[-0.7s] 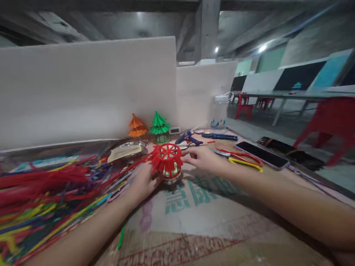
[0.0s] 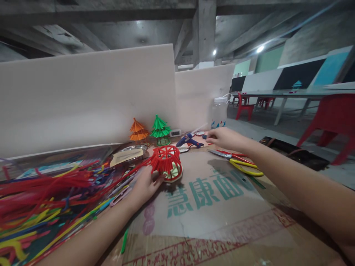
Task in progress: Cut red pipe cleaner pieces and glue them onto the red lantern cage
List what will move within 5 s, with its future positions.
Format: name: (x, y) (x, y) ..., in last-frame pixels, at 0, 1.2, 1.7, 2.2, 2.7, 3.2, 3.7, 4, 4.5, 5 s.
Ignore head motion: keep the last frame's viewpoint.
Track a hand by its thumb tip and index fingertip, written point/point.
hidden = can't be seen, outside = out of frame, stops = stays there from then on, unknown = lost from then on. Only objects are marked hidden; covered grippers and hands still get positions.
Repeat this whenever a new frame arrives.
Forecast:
left hand: (164, 173)/(164, 167) (165, 173)/(165, 167) (164, 174)/(164, 167) (154, 174)/(157, 167) (173, 175)/(171, 172) (157, 159)/(154, 166) (148, 177)/(146, 180) (148, 167)/(146, 170) (161, 173)/(156, 149) (174, 172)/(171, 150)
right hand: (204, 141)/(209, 144) (195, 149)/(203, 154) (221, 150)/(229, 149) (212, 113)/(211, 125) (189, 140)/(164, 154) (185, 154)/(162, 166) (195, 128)/(201, 137) (194, 135)/(196, 138) (180, 164)/(180, 145) (179, 168)/(174, 169)

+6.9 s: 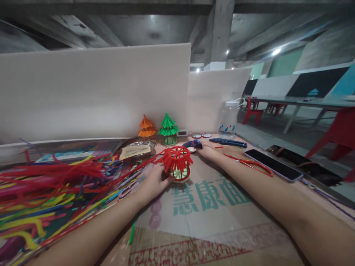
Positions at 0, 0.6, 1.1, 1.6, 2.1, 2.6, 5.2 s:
red lantern cage: (178, 163) (171, 159) (171, 159) (171, 159) (170, 159) (170, 159) (179, 164)
blue hot glue gun: (197, 146) (202, 158) (209, 172) (207, 172) (206, 173) (206, 173) (193, 141)
left hand: (174, 175)/(173, 170) (167, 170)/(169, 163) (164, 170)/(168, 163) (164, 171)/(167, 165) (163, 171)/(167, 164) (164, 170)/(167, 164) (152, 164)/(156, 162)

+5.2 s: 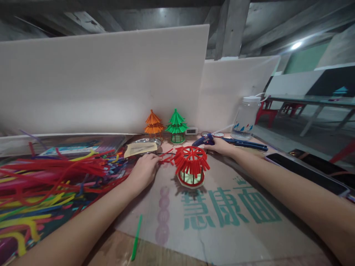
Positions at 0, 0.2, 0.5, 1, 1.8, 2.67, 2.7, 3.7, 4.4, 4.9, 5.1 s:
short red pipe cleaner piece: hidden hidden hidden hidden (202, 198) (222, 180) (222, 180) (207, 181) hidden hidden hidden
left hand: (159, 164)/(163, 162) (158, 164)/(160, 164) (161, 160)/(161, 161) (182, 168)/(183, 167) (195, 196)/(192, 202) (186, 180)/(187, 172) (185, 180)/(187, 172) (183, 181)/(185, 175) (183, 180)/(189, 169) stops

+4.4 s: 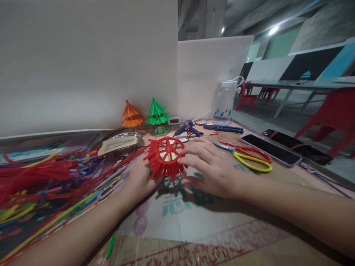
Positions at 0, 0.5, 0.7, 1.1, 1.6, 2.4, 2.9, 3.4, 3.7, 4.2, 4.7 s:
red lantern cage: (166, 157) (167, 158) (167, 158) (168, 158) (167, 157) (168, 155) (166, 155) (125, 121) (128, 121) (165, 159) (166, 159)
tiny red pipe cleaner offcut: hidden hidden hidden hidden hidden (210, 141) (216, 145) (179, 150) hidden hidden hidden
left hand: (163, 169)/(169, 158) (165, 170)/(170, 159) (164, 170)/(170, 159) (164, 171)/(169, 161) (162, 170)/(166, 161) (161, 172)/(163, 165) (160, 169)/(161, 163) (134, 139)/(131, 137) (135, 142)/(134, 139) (162, 172)/(163, 161) (161, 171)/(161, 171)
right hand: (183, 179)/(180, 162) (182, 172)/(176, 159) (181, 171)/(176, 159) (181, 173)/(176, 160) (189, 165)/(184, 150) (190, 174)/(191, 176) (205, 144)/(213, 150) (184, 153)/(186, 156) (169, 149)/(170, 151) (190, 153)/(194, 159) (191, 153)/(190, 155)

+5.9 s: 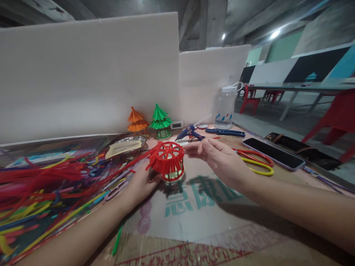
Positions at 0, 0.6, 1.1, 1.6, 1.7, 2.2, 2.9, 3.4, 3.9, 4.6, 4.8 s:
right hand: (199, 142)/(199, 155) (186, 168)/(174, 159) (189, 145)/(192, 152) (193, 145)/(201, 153) (190, 155)/(190, 159) (183, 169)/(182, 173) (199, 133)/(200, 135) (189, 155)/(184, 150) (186, 163)/(181, 159) (190, 148)/(190, 152) (189, 152)/(185, 153)

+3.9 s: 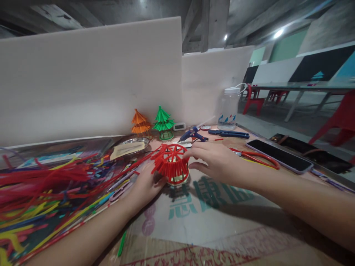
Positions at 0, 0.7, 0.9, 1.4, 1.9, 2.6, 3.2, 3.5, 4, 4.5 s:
right hand: (189, 165)/(185, 160) (194, 150)/(193, 154) (192, 154)/(189, 155) (188, 165)/(190, 167) (197, 144)/(202, 152) (189, 166)/(189, 170) (223, 131)/(221, 134) (227, 139)/(226, 141) (207, 140)/(206, 130) (194, 141)/(196, 135)

